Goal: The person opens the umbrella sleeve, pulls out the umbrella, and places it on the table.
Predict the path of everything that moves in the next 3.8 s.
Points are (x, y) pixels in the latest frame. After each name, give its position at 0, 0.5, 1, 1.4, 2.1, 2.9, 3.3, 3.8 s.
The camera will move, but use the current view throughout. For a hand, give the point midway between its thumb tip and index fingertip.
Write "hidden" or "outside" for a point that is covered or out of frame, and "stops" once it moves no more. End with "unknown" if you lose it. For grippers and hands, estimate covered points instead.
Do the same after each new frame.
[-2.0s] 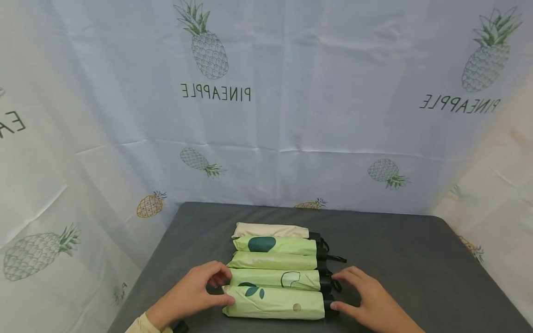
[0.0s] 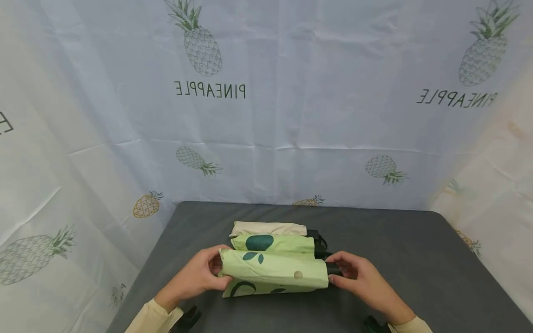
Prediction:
green sleeve with leaf print: (274, 268) (283, 241) (283, 239) (278, 238) (281, 237) (281, 245) stops
black umbrella with orange-yellow tip: (333, 271) (336, 243) (335, 241) (331, 240) (335, 239) (340, 247) (343, 250) (346, 251)
left hand: (235, 271) (248, 244) (249, 239) (246, 239) (248, 238) (246, 240) stops
right hand: (328, 271) (330, 241) (330, 237) (329, 235) (332, 232) (343, 240) (350, 243) (353, 244)

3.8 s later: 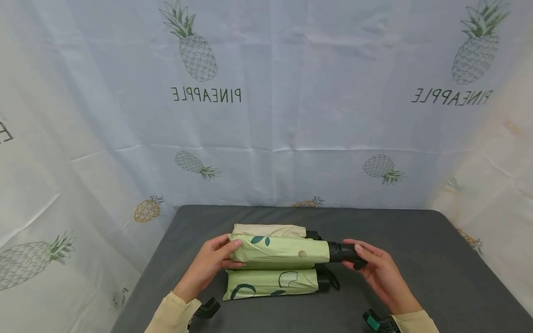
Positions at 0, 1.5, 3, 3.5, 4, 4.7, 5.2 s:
green sleeve with leaf print: (280, 251) (278, 252) (265, 252) (259, 258) (271, 301) (275, 314) (275, 317)
black umbrella with orange-yellow tip: (345, 253) (350, 255) (362, 260) (376, 257) (378, 244) stops
left hand: (242, 244) (238, 246) (224, 246) (215, 255) (227, 287) (233, 306) (231, 303)
right hand: (352, 245) (372, 248) (411, 257) (432, 259) (430, 247) (416, 247) (417, 243)

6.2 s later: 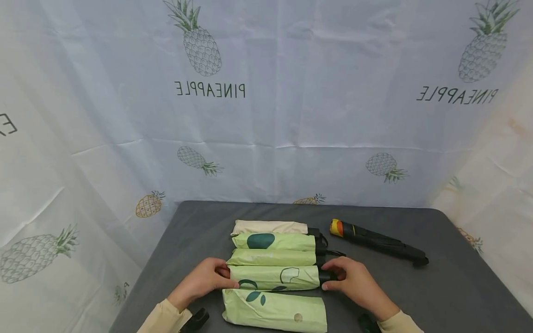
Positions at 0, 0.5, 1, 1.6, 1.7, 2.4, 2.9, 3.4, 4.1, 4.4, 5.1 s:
green sleeve with fruit slice print: (274, 277) (274, 279) (274, 247) (280, 244) (279, 244) (280, 245) (282, 247) (283, 249) (283, 250) (284, 249) (276, 248)
black umbrella with pink tip: (326, 277) (327, 277) (331, 251) (335, 244) (335, 244) (337, 245) (337, 249) (341, 252) stops
left hand: (232, 287) (230, 288) (233, 250) (241, 240) (242, 241) (242, 242) (244, 244) (245, 244) (243, 245) (243, 247) (237, 249)
right hand: (323, 283) (322, 283) (327, 255) (328, 246) (328, 246) (332, 244) (337, 245) (342, 248) (344, 247) (347, 246) (353, 246)

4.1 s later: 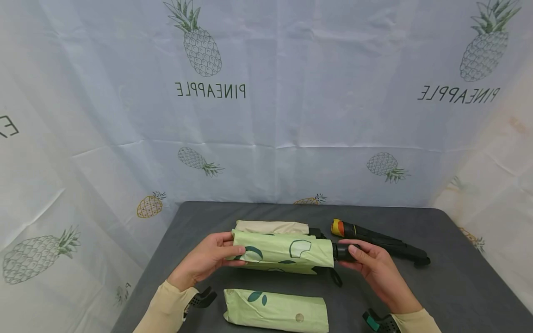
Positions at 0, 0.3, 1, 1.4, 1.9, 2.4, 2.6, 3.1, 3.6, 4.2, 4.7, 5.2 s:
green sleeve with fruit slice print: (284, 251) (285, 250) (277, 248) (277, 249) (281, 254) (279, 256) (279, 257) (273, 258) (265, 257) (263, 272) (278, 286) (280, 291)
black umbrella with pink tip: (343, 253) (344, 252) (345, 250) (348, 252) (356, 258) (359, 261) (359, 261) (360, 263) (367, 267) (387, 267) (391, 262) (393, 259)
left hand: (244, 246) (244, 247) (238, 249) (238, 250) (241, 252) (240, 255) (239, 257) (234, 259) (227, 260) (226, 271) (238, 289) (239, 287)
right hand: (345, 247) (348, 246) (354, 246) (363, 247) (375, 252) (381, 256) (382, 256) (388, 258) (408, 265) (442, 275) (442, 269) (447, 271)

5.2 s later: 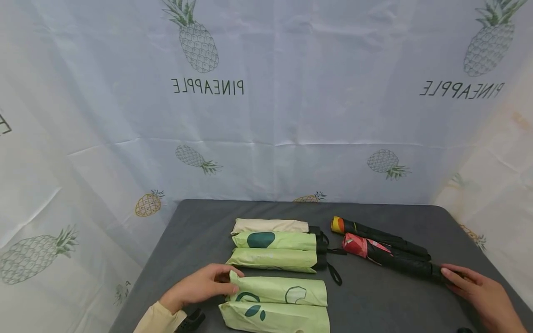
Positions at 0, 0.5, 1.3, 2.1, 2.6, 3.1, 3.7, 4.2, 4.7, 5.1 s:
green sleeve with avocado print: (274, 259) (274, 259) (274, 259) (273, 260) (270, 242) (272, 241) (276, 242) stops
black umbrella with yellow tip: (321, 262) (321, 262) (321, 262) (321, 260) (323, 247) (324, 243) (328, 242) (330, 239) (335, 238) (335, 237)
left hand: (238, 286) (228, 274) (234, 264) (234, 264) (234, 242) (240, 242) (243, 239) (244, 238) (243, 235) (242, 234)
right hand: (448, 269) (435, 246) (322, 261) (322, 262) (327, 245) (328, 238) (327, 240) (331, 236) (338, 232) (341, 232)

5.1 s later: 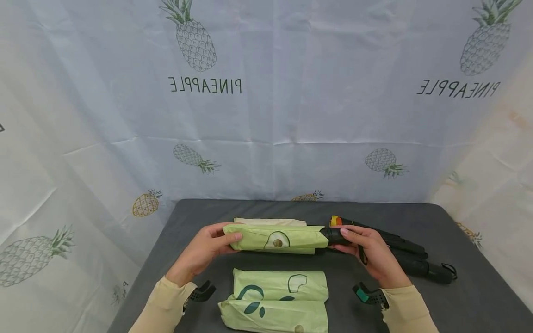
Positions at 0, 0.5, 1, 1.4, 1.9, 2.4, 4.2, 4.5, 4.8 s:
green sleeve with avocado print: (276, 238) (274, 237) (273, 237) (272, 236) (272, 237) (270, 236) (269, 238) (269, 241) (269, 251)
black umbrella with yellow tip: (334, 236) (336, 236) (337, 235) (337, 235) (340, 235) (342, 234) (371, 251) (380, 256) (389, 262)
right hand: (340, 231) (340, 230) (344, 228) (347, 228) (352, 228) (356, 227) (421, 251) (433, 261) (443, 267)

